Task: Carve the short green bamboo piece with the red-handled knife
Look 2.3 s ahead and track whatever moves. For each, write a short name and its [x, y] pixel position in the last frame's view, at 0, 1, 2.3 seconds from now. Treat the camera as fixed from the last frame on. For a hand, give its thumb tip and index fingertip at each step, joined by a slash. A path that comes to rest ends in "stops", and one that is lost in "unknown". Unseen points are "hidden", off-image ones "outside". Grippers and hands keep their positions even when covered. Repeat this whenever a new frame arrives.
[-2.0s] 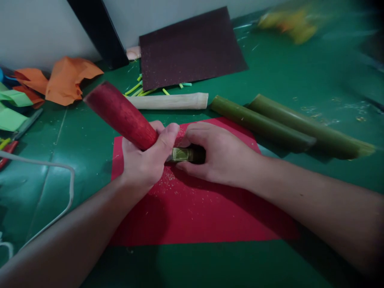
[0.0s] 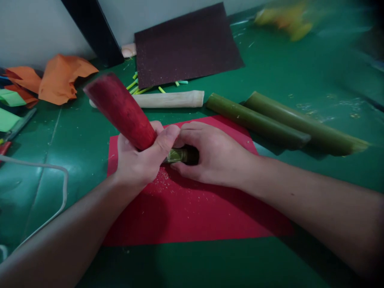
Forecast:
red-handled carving knife: [130, 122] [128, 121] [115, 129]
left hand: [188, 120]/[166, 152] [178, 117]/[163, 149] [164, 106]/[158, 133]

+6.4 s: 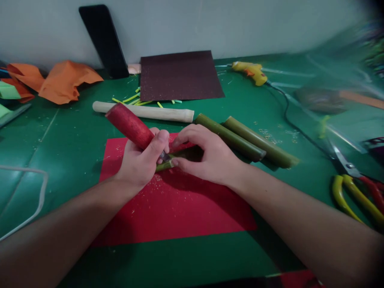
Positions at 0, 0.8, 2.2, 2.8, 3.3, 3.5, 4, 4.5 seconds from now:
red-handled carving knife: [137, 132] [138, 131] [152, 126] [154, 123] [150, 125] [151, 124] [145, 126] [144, 129]
left hand: [170, 127]/[166, 154] [173, 127]/[165, 156] [182, 135]/[167, 155] [178, 135]/[167, 148] [178, 138]/[163, 153] [177, 137]/[164, 151] stops
right hand: [174, 160]/[175, 150] [175, 166]/[171, 155] [170, 167]/[169, 158] [168, 168]/[165, 157] [169, 169]/[168, 159] [168, 168]/[167, 158] [168, 169]/[173, 161] [170, 168]/[173, 161]

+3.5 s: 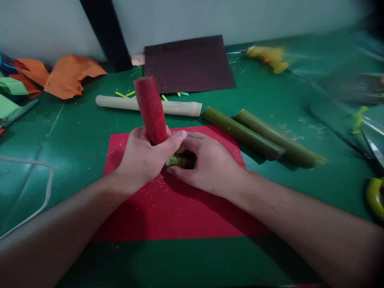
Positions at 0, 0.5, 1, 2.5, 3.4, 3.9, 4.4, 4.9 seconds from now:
red-handled carving knife: [154, 118] [147, 120] [146, 123] [145, 130] [135, 133] [124, 146] [110, 140] [127, 129]
left hand: [182, 132]/[168, 148] [182, 134]/[166, 151] [179, 133]/[169, 147] [181, 136]/[170, 157] [183, 129]/[170, 149] [179, 137]/[169, 159] [170, 128]/[163, 151] [181, 123]/[174, 154]
right hand: [172, 165]/[171, 154] [172, 166]/[177, 158] [174, 165]/[177, 158] [174, 162]/[179, 158] [178, 167]/[177, 153] [179, 168]/[179, 161] [180, 166]/[181, 159] [186, 166]/[180, 162]

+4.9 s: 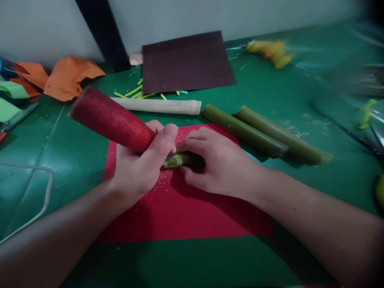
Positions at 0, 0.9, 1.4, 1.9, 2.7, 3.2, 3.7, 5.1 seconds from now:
red-handled carving knife: [124, 130] [132, 118] [143, 138] [144, 139] [151, 136] [149, 134] [151, 130] [139, 134]
short green bamboo piece with carved marks: [173, 161] [169, 171] [170, 177] [173, 177] [171, 178] stops
left hand: [179, 122]/[173, 153] [182, 120]/[171, 148] [186, 141]/[177, 162] [186, 148]/[169, 171] [197, 149]/[174, 169] [200, 151]/[179, 163] [202, 148]/[181, 160] [194, 147]/[182, 159]
right hand: [186, 165]/[181, 161] [190, 169]/[172, 157] [173, 179]/[176, 168] [172, 181]/[178, 167] [172, 180]/[175, 167] [172, 177]/[176, 164] [172, 177]/[171, 164] [172, 177]/[176, 163]

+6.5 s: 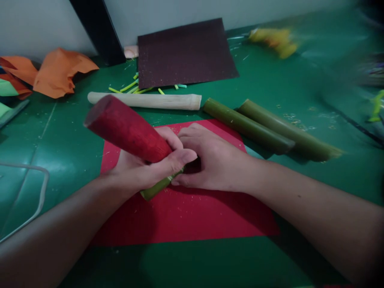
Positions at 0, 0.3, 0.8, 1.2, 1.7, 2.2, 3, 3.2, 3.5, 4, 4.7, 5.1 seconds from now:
red-handled carving knife: [139, 138] [153, 136] [124, 111] [199, 151] [266, 114] [253, 119] [238, 124] [233, 124] [233, 122] [234, 125] [229, 130] [229, 132]
short green bamboo piece with carved marks: [168, 179] [161, 189] [171, 169] [171, 181] [183, 162] [172, 163] [177, 166] [177, 167] [178, 168] [177, 168] [167, 171] [175, 174]
left hand: [204, 153]/[182, 160] [206, 162]/[172, 175] [175, 118]/[167, 127] [176, 155]/[172, 143] [189, 165]/[169, 158] [181, 163]/[183, 122] [178, 134]/[164, 133] [177, 135]/[167, 131] [178, 136]/[178, 132] [180, 136]/[177, 135] [170, 136]/[172, 136] [174, 134]/[169, 137]
right hand: [172, 177]/[178, 165] [172, 177]/[181, 167] [175, 154]/[184, 131] [171, 163]/[179, 139] [222, 107]/[234, 99] unknown

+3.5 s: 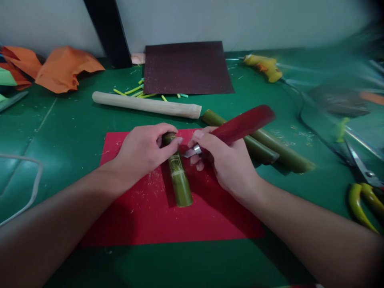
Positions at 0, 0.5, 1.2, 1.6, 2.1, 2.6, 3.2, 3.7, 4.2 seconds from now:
red-handled carving knife: [229, 133] [230, 135] [225, 139] [226, 140] [225, 144] [224, 145] [225, 145] [230, 141] [228, 146]
short green bamboo piece with carved marks: [177, 170] [177, 170] [166, 173] [174, 176] [172, 177] [172, 180] [174, 183] stops
left hand: [179, 141]/[178, 137] [180, 141]/[176, 140] [170, 140]/[172, 140] [175, 138]/[169, 141] [174, 135]/[167, 144] [175, 137]/[165, 148] [176, 139]/[166, 151] [178, 144]/[167, 154] [178, 143]/[167, 154]
right hand: [191, 133]/[195, 144] [185, 140]/[192, 149] [179, 145]/[185, 153] [179, 145]/[184, 154] [177, 151]/[186, 160] [178, 154]/[185, 165] [182, 165]/[190, 176] [181, 151]/[189, 163] [178, 159]/[183, 169]

